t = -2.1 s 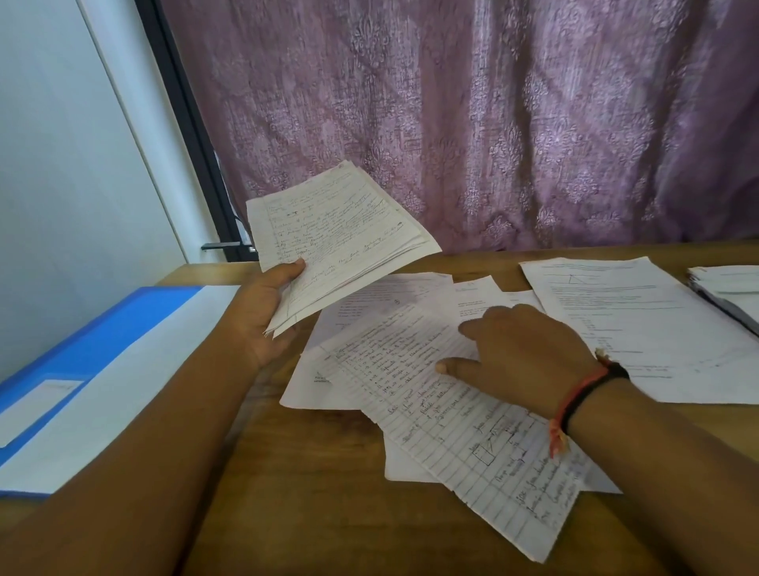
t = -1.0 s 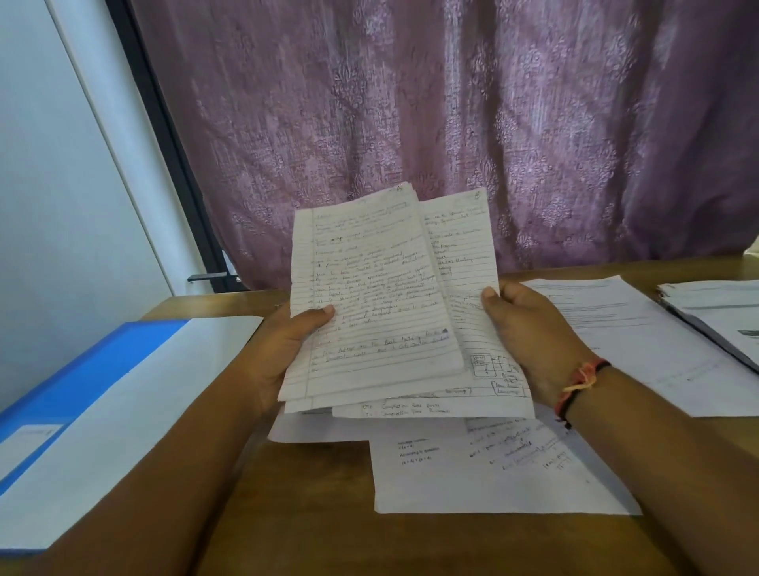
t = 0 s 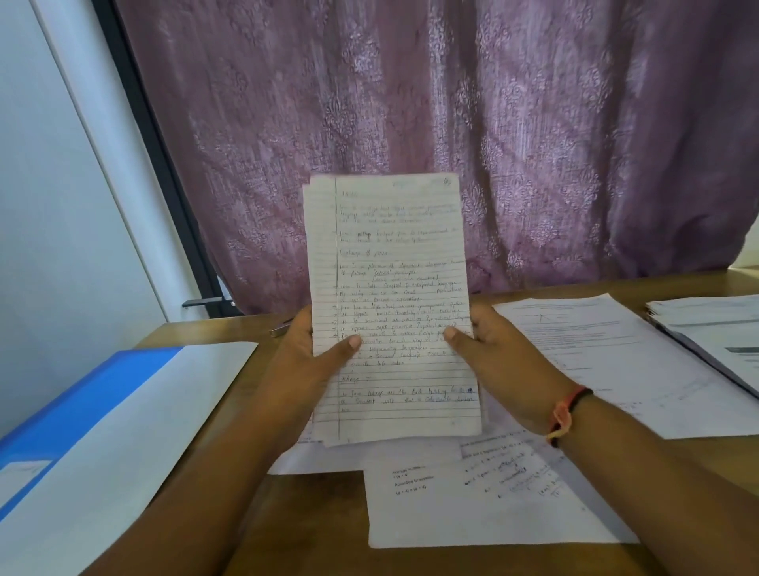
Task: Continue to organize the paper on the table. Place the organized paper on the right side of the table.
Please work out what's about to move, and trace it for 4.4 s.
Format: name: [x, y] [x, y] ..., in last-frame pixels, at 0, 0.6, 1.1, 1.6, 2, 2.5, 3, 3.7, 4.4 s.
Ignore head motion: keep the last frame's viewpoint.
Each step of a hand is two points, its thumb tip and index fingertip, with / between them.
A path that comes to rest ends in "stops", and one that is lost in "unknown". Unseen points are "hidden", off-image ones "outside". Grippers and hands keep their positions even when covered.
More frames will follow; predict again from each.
stack of handwritten lined pages: [391, 309] [388, 278] [390, 270] [382, 266] [389, 281] [518, 281] outside outside outside
printed sheet with folded corner: [344, 455] [344, 455] [344, 455] [344, 455] [344, 455] [344, 455] [344, 455] [344, 455] [405, 447]
printed sheet with blue notes: [480, 481] [480, 481] [480, 481] [480, 481] [480, 481] [480, 481] [480, 481] [480, 481] outside
left hand: [363, 329]/[351, 300] [351, 317]/[343, 295] [354, 333]/[359, 314] [357, 342]/[364, 322] [362, 349]/[367, 322] [428, 329]/[440, 313] outside outside [510, 368]/[486, 327]
right hand: [444, 326]/[432, 309] [449, 316]/[440, 291] [449, 330]/[437, 304] [443, 338]/[430, 311] [447, 338]/[435, 316] [559, 322]/[538, 305] outside outside [536, 396]/[538, 348]

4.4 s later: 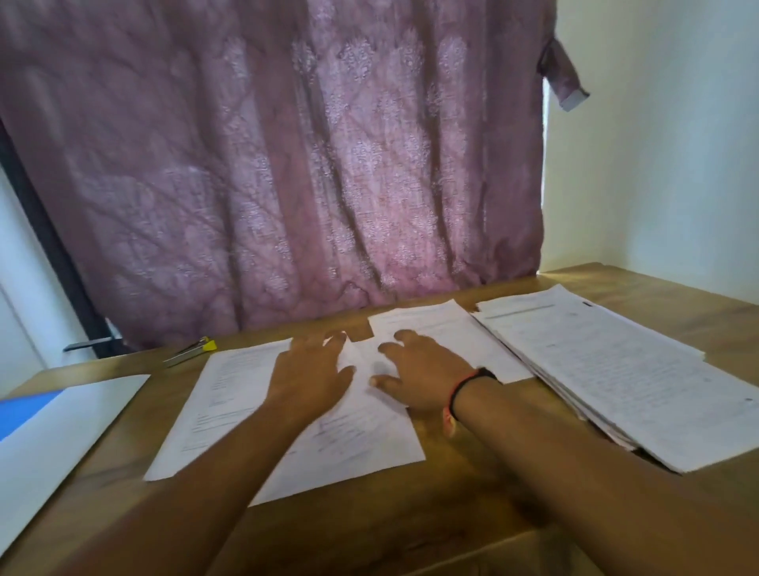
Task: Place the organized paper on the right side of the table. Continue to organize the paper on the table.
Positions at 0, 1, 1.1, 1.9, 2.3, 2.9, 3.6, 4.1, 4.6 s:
printed sheet with folded corner: [225, 404] [280, 411] [279, 413] [278, 412] [279, 407] [254, 369] [252, 355] [255, 346] [231, 331]
printed sheet with triangle diagram: [451, 338] [451, 338] [412, 363] [409, 374] [392, 301] [356, 239] hidden hidden hidden
printed sheet with blue notes: [350, 433] [257, 451] [256, 441] [256, 441] [256, 441] [256, 441] [256, 441] [256, 441] [250, 394]
left hand: [358, 360]/[344, 332] [278, 391]/[256, 377] [279, 396]/[256, 382] [267, 394]/[221, 368] [227, 367]/[223, 376] [198, 332]/[204, 342] [205, 334]/[216, 340] [208, 333]/[222, 340] [196, 362]/[201, 365]
right hand: [369, 377]/[379, 343] [330, 383]/[359, 377] [334, 376]/[358, 360] [398, 357]/[422, 339] [416, 291]/[409, 273] [380, 277]/[378, 244] [316, 329]/[326, 288] [326, 331]/[315, 329] [319, 387]/[339, 371]

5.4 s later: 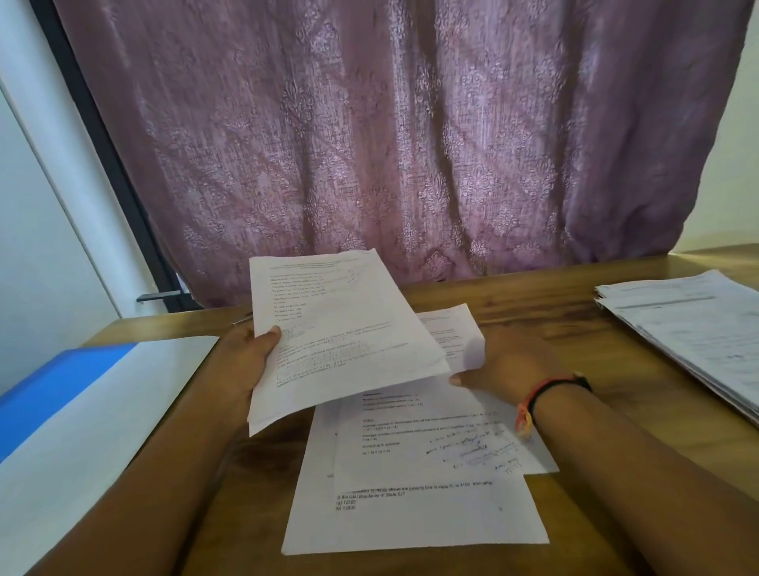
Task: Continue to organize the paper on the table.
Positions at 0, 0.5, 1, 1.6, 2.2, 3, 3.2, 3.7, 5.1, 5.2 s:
printed sheet with folded corner: [332, 333] [347, 337] [379, 341] [347, 342] [357, 373] [358, 375] [354, 366] [321, 347] [409, 256] [409, 282]
printed sheet with blue notes: [433, 410] [471, 339] [445, 439] hidden hidden hidden hidden hidden hidden hidden
printed multiple-choice sheet: [409, 505] [409, 505] [409, 505] [439, 444] [461, 450] [388, 482] [372, 468] [365, 462] hidden hidden
left hand: [286, 321]/[285, 325] [292, 319]/[295, 319] [314, 327]/[323, 321] [296, 326]/[301, 321] [306, 340]/[311, 340] [302, 345]/[302, 346] [302, 344]/[299, 340] [281, 332]/[281, 328] [337, 286]/[331, 274] [340, 301]/[333, 290]
right hand: [448, 376]/[475, 353] [485, 312]/[485, 317] [437, 312]/[419, 318] [459, 376]/[470, 364] [454, 385]/[477, 364] [448, 378]/[445, 382] [426, 361]/[418, 362] [426, 391]/[421, 389] [481, 266]/[485, 250] [476, 273]/[481, 258]

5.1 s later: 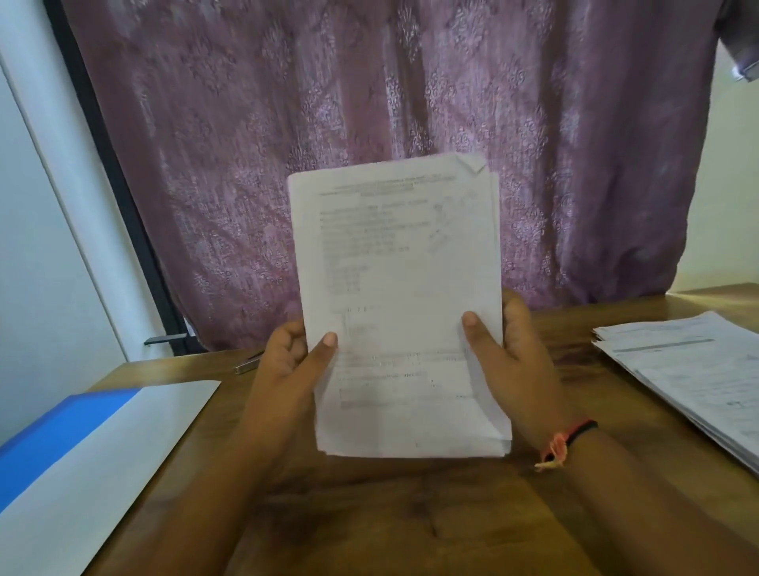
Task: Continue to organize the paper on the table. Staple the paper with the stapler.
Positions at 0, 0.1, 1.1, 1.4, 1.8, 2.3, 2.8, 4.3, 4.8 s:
printed sheet with folded corner: [401, 306] [401, 331] [389, 313] [389, 308] [409, 423] [406, 436] [406, 440] [397, 450] [397, 450]
yellow and silver stapler: [251, 362] [251, 362] [251, 362] [251, 362] [251, 362] [251, 362] [251, 362] [261, 347] [463, 345]
left hand: [332, 336]/[327, 324] [335, 350]/[329, 339] [339, 363]/[338, 350] [336, 369]/[336, 353] [340, 442]/[354, 430] [346, 436]/[343, 449] [329, 423]/[316, 444] [275, 388]/[249, 362] [349, 394]/[333, 366]
right hand: [470, 316]/[472, 301] [465, 323]/[470, 308] [459, 346]/[458, 357] [464, 343]/[457, 351] [467, 410]/[459, 421] [465, 418]/[468, 426] [462, 405]/[485, 430] [271, 355]/[278, 349] [448, 346]/[482, 346]

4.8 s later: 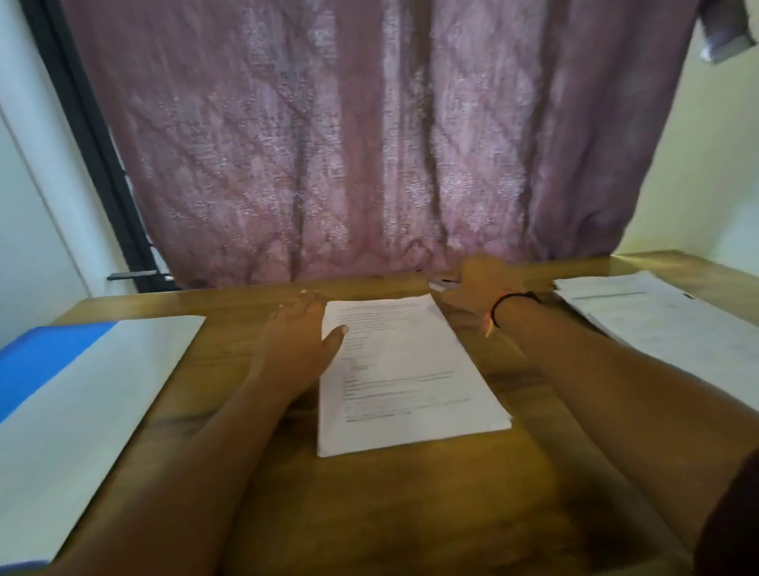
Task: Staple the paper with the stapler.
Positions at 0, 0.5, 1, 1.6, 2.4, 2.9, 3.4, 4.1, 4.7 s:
printed sheet with folded corner: [397, 368] [397, 368] [393, 365] [391, 367] [317, 289] [349, 291] [372, 288] [363, 260] [362, 264]
yellow and silver stapler: [451, 285] [509, 331] [521, 330] stops
left hand: [346, 325]/[328, 301] [363, 342]/[338, 312] [350, 345]/[329, 341] [348, 345]/[342, 338] [277, 290]/[262, 281] [310, 292]/[292, 278] [289, 307]/[292, 291] [305, 304]/[288, 293] [312, 316]/[294, 291]
right hand: [434, 287]/[465, 287] [480, 328]/[517, 346] [432, 345]/[447, 336] [425, 351]/[436, 336] [451, 263]/[421, 300] [417, 307]/[407, 290] [454, 287]/[444, 276] [445, 296]/[440, 286] [452, 292]/[440, 286]

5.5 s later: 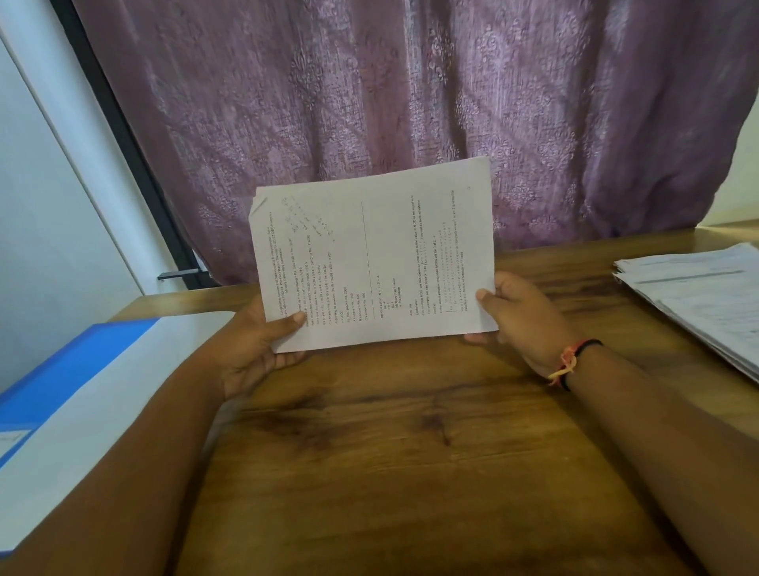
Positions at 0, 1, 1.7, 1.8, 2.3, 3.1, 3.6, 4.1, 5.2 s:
printed sheet with folded corner: [374, 255] [386, 210] [302, 254] [302, 255] [298, 256] [282, 255] [250, 260] [258, 265] [239, 276]
yellow and silver stapler: [557, 326] [557, 326] [557, 326] [557, 326] [557, 326] [557, 326] [543, 327] [533, 329] [428, 318]
left hand: [307, 318]/[302, 286] [312, 286]/[321, 278] [406, 328]/[408, 327] [404, 327]/[408, 323] [404, 327]/[407, 322] [402, 319]/[406, 328] [381, 312]/[384, 322] [384, 317]/[387, 328] [367, 306]/[377, 316]
right hand: [478, 291]/[463, 283] [483, 273]/[467, 261] [430, 295]/[411, 293] [425, 306]/[412, 306] [423, 324]/[413, 322] [413, 319]/[410, 331] [448, 301]/[464, 313] [499, 319]/[520, 323] [439, 314]/[422, 315]

